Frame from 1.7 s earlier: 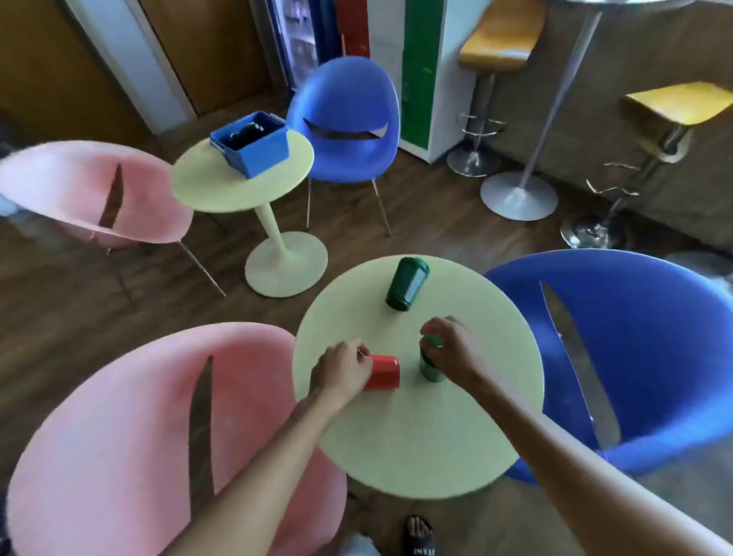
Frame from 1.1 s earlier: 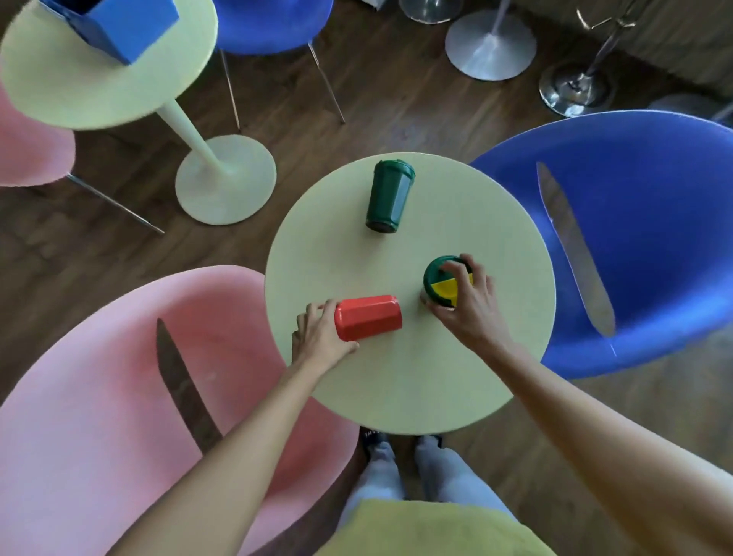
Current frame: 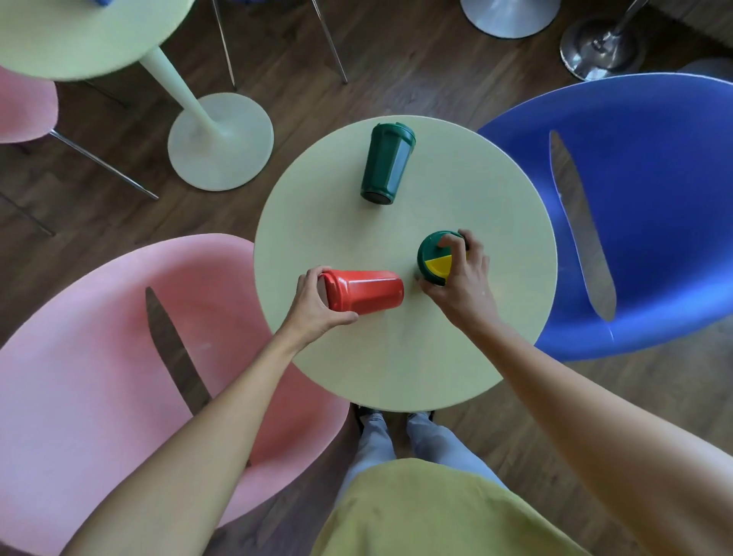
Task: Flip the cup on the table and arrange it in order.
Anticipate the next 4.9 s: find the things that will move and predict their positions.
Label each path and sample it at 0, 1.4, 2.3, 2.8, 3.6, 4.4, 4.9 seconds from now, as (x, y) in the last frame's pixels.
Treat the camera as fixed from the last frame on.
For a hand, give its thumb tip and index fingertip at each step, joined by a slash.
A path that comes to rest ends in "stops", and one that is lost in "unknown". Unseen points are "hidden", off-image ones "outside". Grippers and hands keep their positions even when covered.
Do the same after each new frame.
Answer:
red cup with white lid flap: (362, 291) (390, 266) (388, 268) (389, 268) (389, 267) (388, 264) (395, 264)
left hand: (355, 317)/(332, 270) (405, 289)/(380, 236) (399, 263)/(376, 243) (383, 266)/(372, 249) (379, 266)/(369, 254) (378, 271)/(365, 257) (403, 267)/(395, 241)
right hand: (427, 282)/(441, 241) (432, 274)/(442, 244) (435, 269)/(440, 245) (441, 282)/(450, 228) (451, 260)/(457, 237) (458, 264)/(468, 259) (444, 262)/(445, 244)

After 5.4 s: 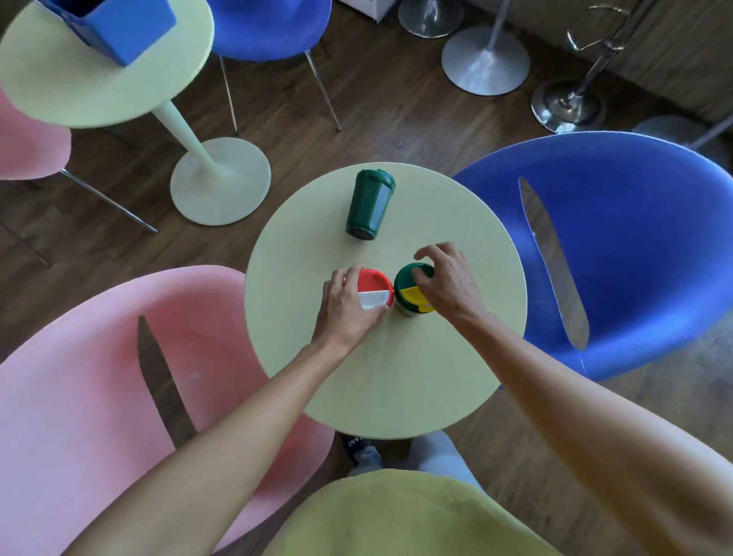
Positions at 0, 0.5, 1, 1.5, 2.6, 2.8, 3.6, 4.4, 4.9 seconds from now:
green cup with yellow lid flap: (370, 204) (370, 204) (368, 202) (363, 209) (381, 232) (384, 233) (390, 247) stops
left hand: (389, 305)/(362, 264) (392, 293)/(342, 279) (392, 293)/(347, 277) (392, 293)/(347, 276) (393, 294)/(349, 278) (393, 297)/(357, 277) (386, 295)/(362, 278) (387, 296)/(363, 279) (383, 276)/(370, 260)
right hand: (419, 267)/(417, 256) (387, 194)/(396, 176) (364, 186)/(383, 174) (359, 199)/(378, 184) (397, 257)/(388, 229) (382, 241)/(372, 207) (391, 246)/(377, 221) (388, 247)/(379, 220) (418, 243)/(416, 225)

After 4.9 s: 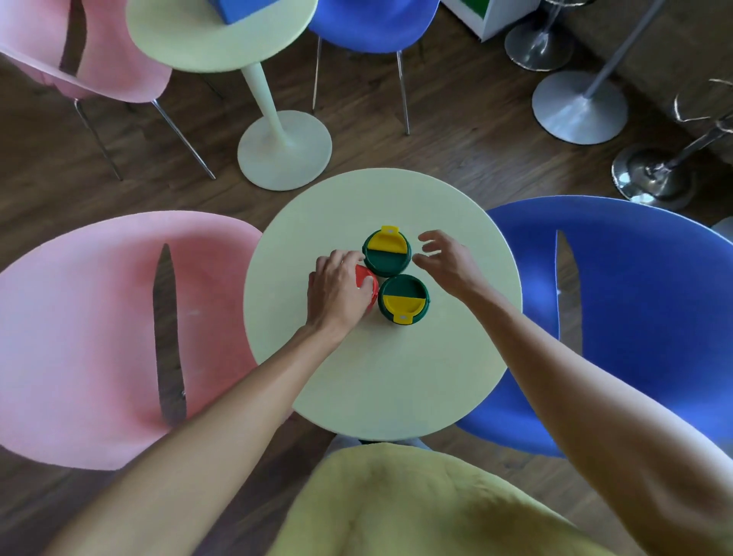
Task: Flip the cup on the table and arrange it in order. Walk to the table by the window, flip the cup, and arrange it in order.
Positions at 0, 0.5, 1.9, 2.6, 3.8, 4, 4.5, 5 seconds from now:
left hand: (366, 275)/(361, 257) (497, 321)/(502, 305) outside outside outside outside outside outside
right hand: (413, 257)/(420, 239) (565, 346)/(574, 326) outside outside outside outside outside outside

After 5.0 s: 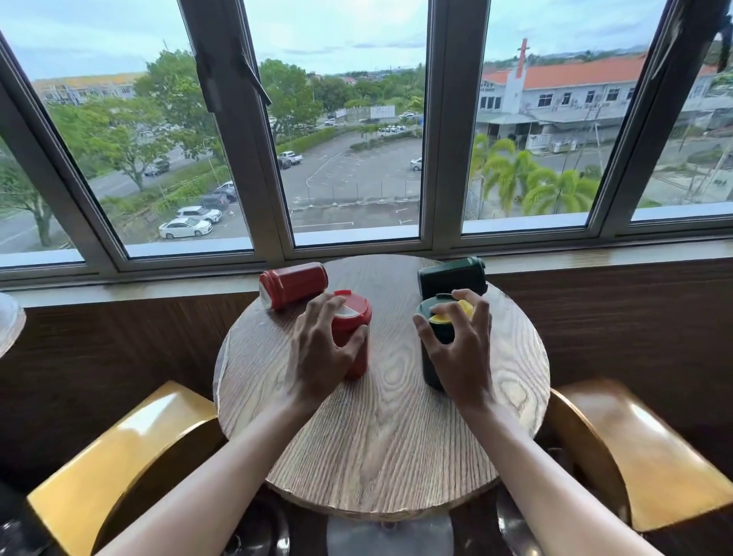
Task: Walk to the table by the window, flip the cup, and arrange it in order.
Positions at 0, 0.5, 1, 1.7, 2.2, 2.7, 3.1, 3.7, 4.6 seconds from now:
green cup with yellow lid flap: (440, 340) (417, 333) (401, 330) stops
left hand: (363, 330)/(344, 301) (359, 328)/(342, 300) (364, 329)/(343, 304) (365, 329)/(342, 307) (369, 331)/(343, 307) (365, 324)/(342, 303) (367, 321)/(343, 300) (366, 324)/(348, 302) (363, 308)/(350, 296)
right hand: (416, 321)/(430, 318) (392, 313)/(410, 307) (388, 307)/(398, 300) (383, 308)/(399, 298) (381, 326)/(401, 299) (383, 325)/(400, 301) (380, 327)/(398, 302) (380, 322)/(398, 300) (388, 308)/(402, 296)

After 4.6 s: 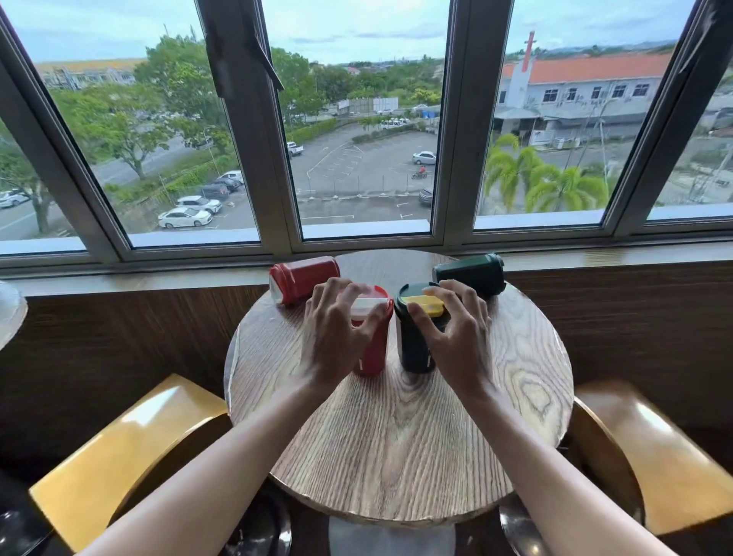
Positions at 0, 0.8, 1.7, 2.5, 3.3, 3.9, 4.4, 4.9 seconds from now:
green cup with yellow lid flap: (468, 276) (468, 276) (466, 277) (427, 258) (413, 264) stops
left hand: (385, 306)/(370, 293) (441, 287)/(432, 279) (447, 283)/(437, 280) (443, 286)/(434, 287) (443, 294)/(430, 288) (425, 289)/(411, 272) (389, 315)/(375, 282) (390, 311)/(375, 280)
right hand: (412, 306)/(424, 294) (472, 278)/(471, 276) (472, 257)/(497, 260) (415, 266)/(431, 235) (395, 271)/(403, 235) (407, 258)/(410, 256) (406, 261)/(406, 258) (406, 260)/(400, 242)

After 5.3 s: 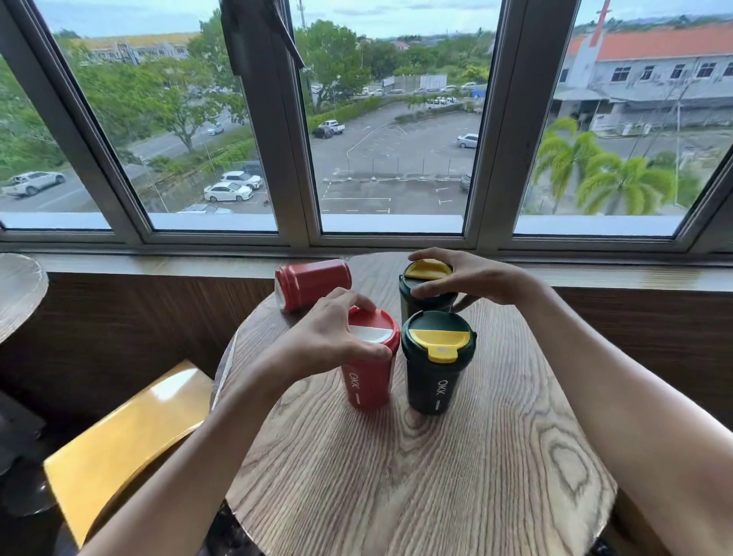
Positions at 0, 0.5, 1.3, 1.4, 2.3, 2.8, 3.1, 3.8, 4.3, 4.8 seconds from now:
red cup with white lid flap: (369, 359) (370, 360) (370, 360) (370, 361) (314, 350) (287, 340) (288, 344) (288, 339) (282, 335) (280, 334)
red cup with white lid flap: (313, 283) (313, 283) (313, 283) (313, 283) (315, 277) (315, 283) (317, 285) (348, 290) (358, 306) (370, 310)
left hand: (390, 348)/(380, 305) (389, 349)/(380, 306) (389, 348)/(379, 306) (389, 349)/(379, 305) (312, 277)/(312, 269) (290, 314)/(289, 264) (301, 313)/(299, 253) (340, 290)/(359, 250) (327, 309)/(360, 268) (334, 310)/(376, 275)
right hand: (413, 291)/(407, 260) (412, 306)/(404, 264) (414, 282)/(403, 267) (412, 281)/(402, 265) (343, 306)/(348, 303) (340, 312)/(346, 309) (343, 314)/(348, 308) (341, 313)/(349, 309) (338, 312)/(347, 312) (334, 310)/(348, 322)

